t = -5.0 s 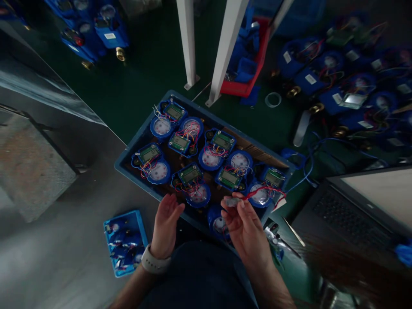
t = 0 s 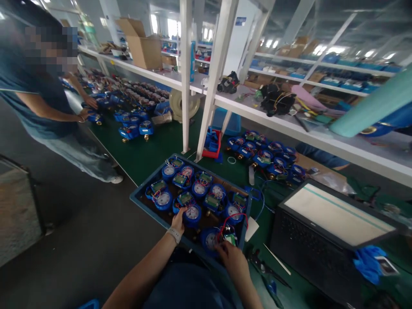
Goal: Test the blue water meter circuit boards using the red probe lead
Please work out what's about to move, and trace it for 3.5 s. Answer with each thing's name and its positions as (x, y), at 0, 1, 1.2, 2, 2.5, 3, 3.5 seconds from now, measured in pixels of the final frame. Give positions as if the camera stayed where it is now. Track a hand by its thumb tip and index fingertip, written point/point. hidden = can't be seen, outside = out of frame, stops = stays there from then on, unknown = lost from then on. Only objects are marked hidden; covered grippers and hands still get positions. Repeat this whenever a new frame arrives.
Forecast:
red probe lead: (223, 232) (217, 198) (208, 193) (222, 203) (222, 204) (221, 202) (220, 199)
blue water meter with circuit board: (160, 194) (163, 195) (168, 196) (195, 197) stops
right hand: (219, 246)/(219, 251) (210, 197)/(212, 201) (200, 186)/(201, 191) (214, 200)/(214, 200) (213, 202)/(212, 201) (211, 201)/(210, 201) (211, 199)/(209, 199)

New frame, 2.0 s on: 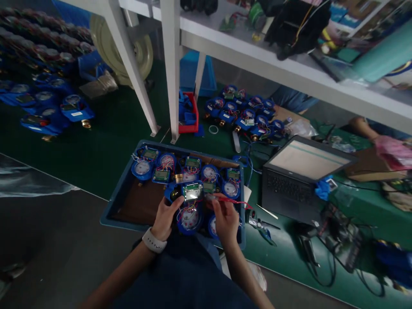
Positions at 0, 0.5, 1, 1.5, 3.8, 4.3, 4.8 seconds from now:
red probe lead: (222, 199) (223, 199) (220, 198) (219, 195) (227, 188) (232, 183) (220, 165)
blue water meter with circuit board: (189, 204) (189, 206) (189, 206) (188, 207) (130, 201) (141, 199) (140, 201)
left hand: (183, 196)/(180, 189) (184, 198)/(180, 193) (186, 200)/(180, 193) (186, 202)/(179, 193) (116, 194)/(130, 193) (126, 194)/(140, 192) (123, 204)/(118, 198)
right hand: (213, 200)/(211, 196) (212, 201)/(209, 197) (210, 201)/(207, 199) (209, 200)/(206, 198) (223, 190)/(223, 186) (226, 183)/(226, 182) (210, 165)/(209, 165)

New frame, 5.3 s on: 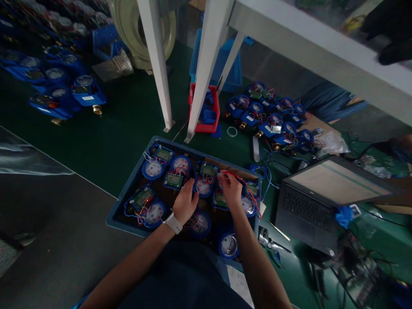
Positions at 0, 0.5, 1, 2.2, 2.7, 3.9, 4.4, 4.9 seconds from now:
red probe lead: (232, 175) (229, 175) (230, 174) (229, 172) (228, 172) (291, 224) (402, 287) (377, 278)
left hand: (197, 192)/(197, 182) (196, 195)/(201, 187) (197, 194)/(201, 186) (197, 193)/(201, 186) (195, 200)/(199, 193) (201, 183)/(197, 178) (204, 177)/(198, 172) (205, 170)/(202, 171)
right hand: (220, 174)/(219, 174) (221, 176)/(219, 176) (220, 174)/(220, 175) (217, 173)/(218, 174) (218, 172)/(219, 173) (283, 225)/(275, 216) (398, 288)/(378, 272) (378, 281)/(357, 264)

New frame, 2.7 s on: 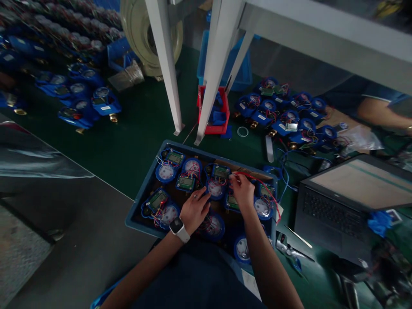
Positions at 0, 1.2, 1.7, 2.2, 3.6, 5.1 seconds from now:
red probe lead: (240, 173) (314, 231) outside outside (337, 279) (321, 260)
blue water meter with circuit board: (218, 181) (216, 179) (213, 178) (213, 177) (274, 258) (270, 255)
left hand: (207, 203)/(211, 195) (213, 186)/(209, 180) (215, 179)/(210, 174) (216, 172)/(213, 173) (281, 269)/(254, 240) (276, 266)/(252, 241)
right hand: (230, 173)/(231, 175) (305, 232)/(295, 222) outside outside/(400, 281) (321, 279)/(313, 270) (311, 267)/(301, 259)

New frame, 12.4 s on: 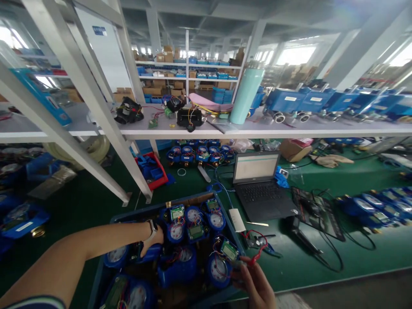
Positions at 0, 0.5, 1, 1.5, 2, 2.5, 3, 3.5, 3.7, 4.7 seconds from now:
red probe lead: (254, 259) (240, 246) (226, 234) (230, 240) (230, 239) (229, 239) (227, 239) (226, 240) (230, 236) (233, 243)
blue water meter with circuit board: (148, 245) (146, 264) (194, 268) (206, 270) (209, 269) (206, 266) (205, 263) (205, 264) (207, 263) (211, 271)
left hand: (174, 240)/(171, 238) (134, 277)/(149, 245) (178, 247)/(179, 246) (193, 255)/(185, 256) (197, 259)/(187, 257) (197, 263)/(185, 260) (196, 263)/(182, 260) (198, 262)/(183, 261) (198, 262)/(184, 260) (198, 267)/(185, 264)
right hand: (243, 265)/(241, 259) (236, 252)/(233, 246) (221, 240)/(217, 235) (225, 251)/(221, 249) (226, 250)/(222, 248) (223, 249)/(219, 246) (221, 249)/(215, 249) (220, 249)/(214, 248) (223, 248)/(218, 246) (229, 254)/(224, 250)

